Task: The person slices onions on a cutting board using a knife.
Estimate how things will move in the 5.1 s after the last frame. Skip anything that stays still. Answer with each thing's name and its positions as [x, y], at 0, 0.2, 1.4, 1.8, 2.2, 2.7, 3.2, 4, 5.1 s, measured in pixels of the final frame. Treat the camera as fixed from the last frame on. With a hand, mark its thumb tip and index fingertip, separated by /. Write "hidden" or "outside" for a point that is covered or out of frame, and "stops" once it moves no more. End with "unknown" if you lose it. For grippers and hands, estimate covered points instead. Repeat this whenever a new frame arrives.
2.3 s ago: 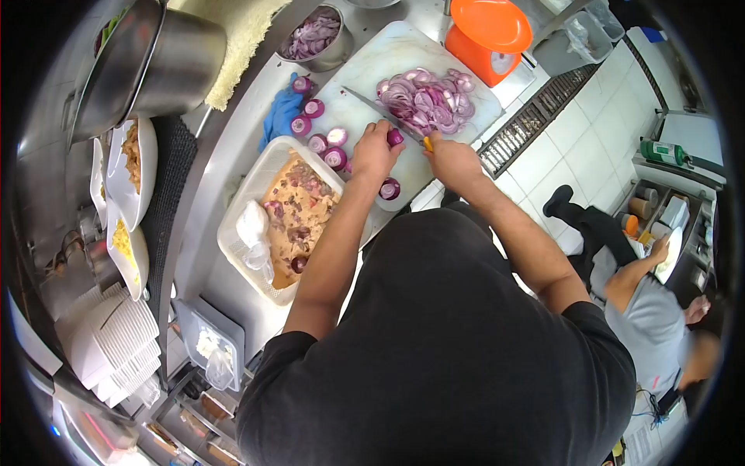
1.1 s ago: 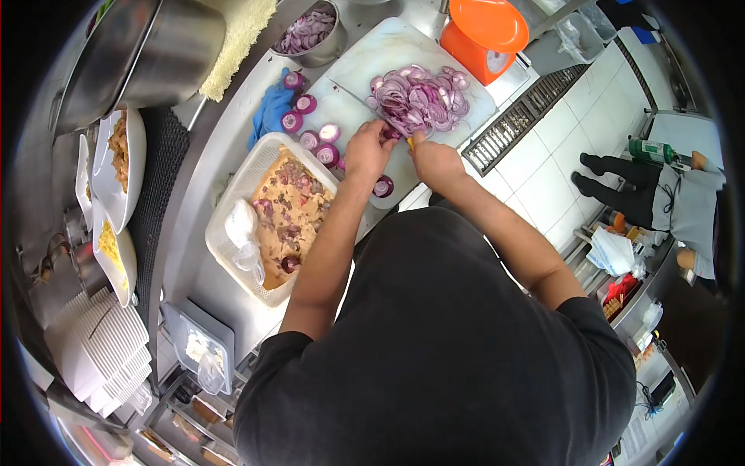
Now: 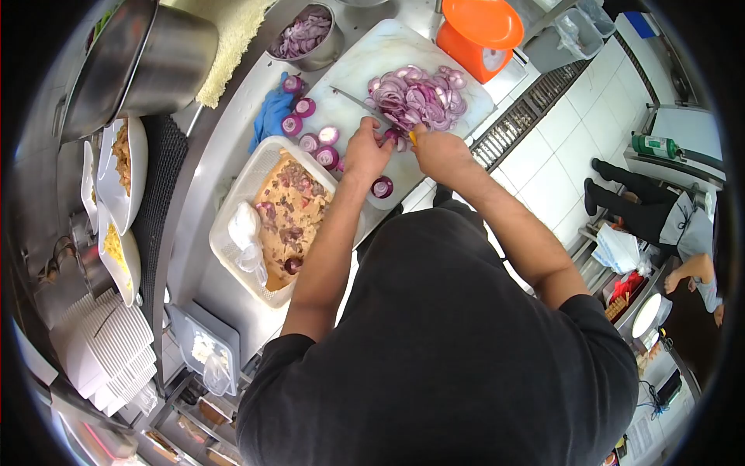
knife with yellow handle: [378, 114] [380, 118] [377, 118] [377, 118] [378, 118] [379, 112] [391, 140] [376, 117] [373, 117]
peeled red onion: [342, 164] [342, 164] [342, 164] [342, 164] [342, 164] [351, 163] [359, 161] [381, 139] [392, 135]
left hand: [392, 140]/[378, 128] [390, 140]/[383, 131] [390, 140]/[385, 134] [390, 140]/[386, 134] [389, 139]/[384, 134] [382, 138]/[381, 128] [362, 172]/[354, 155] [384, 149]/[373, 135] [397, 148]/[382, 129]
right hand: [416, 149]/[424, 140] [419, 154]/[427, 144] [418, 157]/[423, 148] [417, 157]/[422, 149] [415, 160]/[423, 151] [416, 154]/[428, 144] [427, 165]/[438, 155] [418, 156]/[431, 145] [412, 151]/[422, 144]

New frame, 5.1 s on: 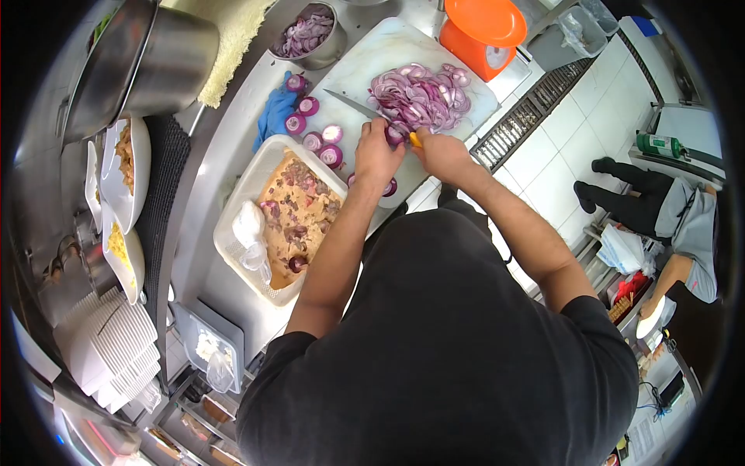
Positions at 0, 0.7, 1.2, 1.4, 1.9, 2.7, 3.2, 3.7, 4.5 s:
peeled red onion: [396, 134] [389, 140] [388, 139] [386, 139] [387, 137] [389, 137] [383, 133] stops
left hand: [400, 146]/[386, 128] [390, 150]/[383, 136] [390, 148]/[383, 136] [389, 147]/[382, 134] [392, 147]/[383, 136] [391, 142]/[382, 132] [388, 138]/[379, 131] stops

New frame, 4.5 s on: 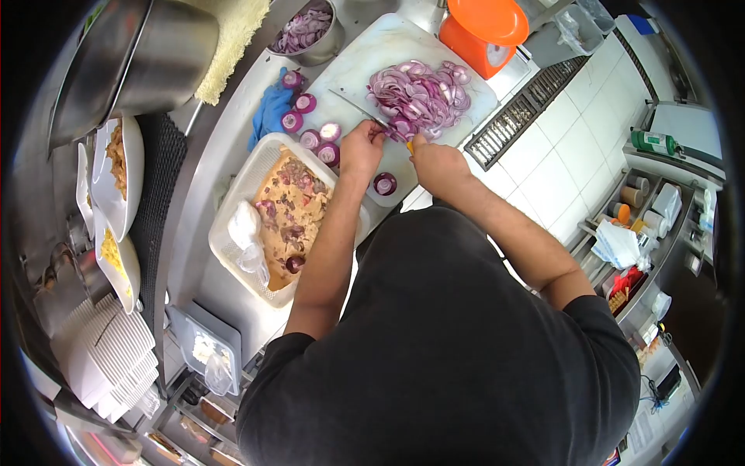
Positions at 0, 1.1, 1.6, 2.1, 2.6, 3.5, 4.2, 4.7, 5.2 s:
knife with yellow handle: [374, 118] [394, 151] [402, 149] [387, 112] [378, 111] [380, 112] [384, 113] [385, 116] [377, 111]
peeled red onion: [380, 134] [402, 123] [401, 118] [388, 132] stops
left hand: [383, 135]/[379, 131] [409, 128]/[398, 116] [414, 130]/[393, 110] [393, 143]/[379, 124] [401, 143]/[389, 128] [401, 143]/[388, 127] [399, 137]/[380, 125] [391, 138]/[381, 127] [390, 136]/[385, 127]
right hand: [416, 159]/[422, 150] [420, 177]/[430, 167] [426, 173]/[433, 163] [425, 147]/[435, 139] [419, 151]/[429, 142] [417, 150]/[429, 140] [421, 151]/[432, 143] [425, 156]/[434, 147] [418, 149]/[426, 141]

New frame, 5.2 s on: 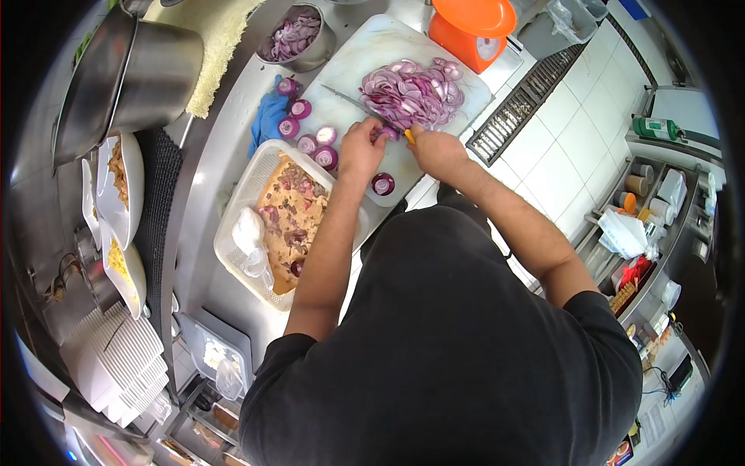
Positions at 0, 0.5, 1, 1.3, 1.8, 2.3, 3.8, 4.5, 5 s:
knife with yellow handle: [370, 112] [377, 119] [370, 114] [371, 117] [368, 116] [370, 116] [364, 116] [383, 141] [379, 112]
peeled red onion with white top: [326, 135] [326, 135] [326, 135] [326, 135] [326, 135] [326, 135] [326, 135] [329, 131] [373, 126]
left hand: [385, 136]/[379, 128] [379, 136]/[380, 129] [379, 132]/[382, 125] [376, 133]/[380, 129] [378, 132]/[378, 129] [379, 132]/[377, 130] [376, 133]/[375, 133] [334, 143]/[325, 132] [380, 135]/[367, 120]
right hand: [412, 147]/[421, 138] [422, 155]/[432, 143] [415, 146]/[424, 136] [413, 154]/[423, 144] [412, 152]/[421, 144] [413, 151]/[423, 140] [404, 155]/[414, 146] [424, 170]/[433, 158] [420, 147]/[431, 138]

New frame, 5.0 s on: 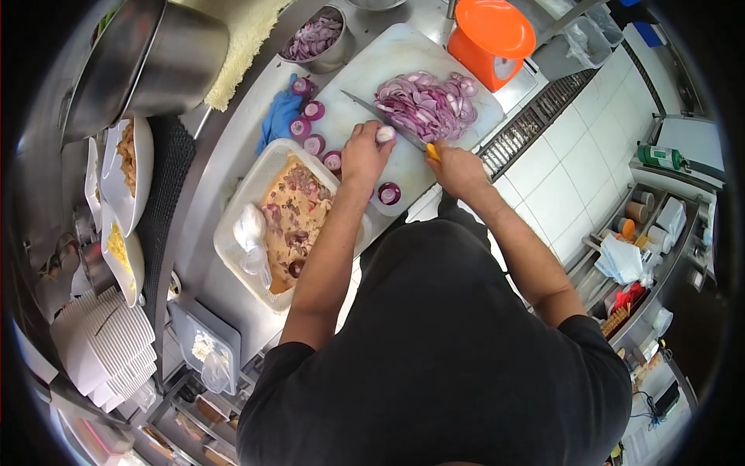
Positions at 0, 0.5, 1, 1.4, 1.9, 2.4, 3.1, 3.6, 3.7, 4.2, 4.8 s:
knife with yellow handle: [392, 121] [387, 130] [377, 121] [380, 125] [377, 124] [370, 120] [371, 121] [372, 123] [371, 122] [380, 125] [380, 129]
right hand: [430, 160]/[441, 152] [426, 176]/[438, 167] [415, 161]/[427, 153] [421, 162]/[432, 154] [415, 164]/[424, 156] [411, 162]/[419, 154] [410, 164]/[419, 155] [409, 166]/[417, 157] [408, 162]/[419, 154] [415, 163]/[427, 155] [419, 171]/[428, 162]

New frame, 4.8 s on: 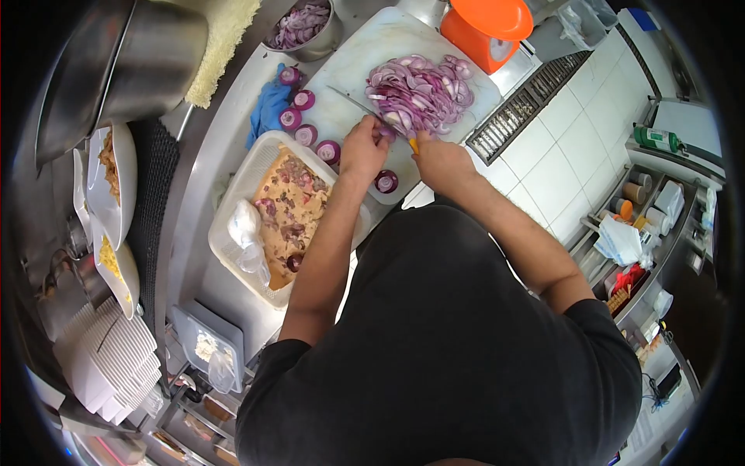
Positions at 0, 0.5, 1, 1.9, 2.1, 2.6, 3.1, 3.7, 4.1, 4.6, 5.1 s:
knife with yellow handle: [374, 115] [368, 115] [369, 114] [410, 92] [410, 99] [391, 140] [377, 113] [374, 113] [372, 114] [371, 111] [373, 108]
peeled red onion with white top: [383, 132] [380, 136] [379, 135] [394, 118] [390, 118] [373, 132] [387, 135] stops
left hand: [386, 139]/[377, 129] [386, 138]/[381, 135] [385, 136]/[380, 134] [404, 128]/[386, 112] [402, 126]/[381, 112] [383, 141]/[365, 127] [392, 145]/[379, 130] [392, 142]/[382, 129] [393, 141]/[380, 131] [390, 143]/[382, 129] [403, 140]/[383, 123]
right hand: [417, 158]/[425, 148] [411, 158]/[418, 150] [410, 158]/[419, 149] [441, 143]/[458, 136] [440, 152]/[455, 142] [424, 169]/[436, 161] [419, 151]/[431, 142] [417, 154]/[427, 145] [413, 155]/[424, 147] [409, 152]/[421, 144] [412, 149]/[424, 141]

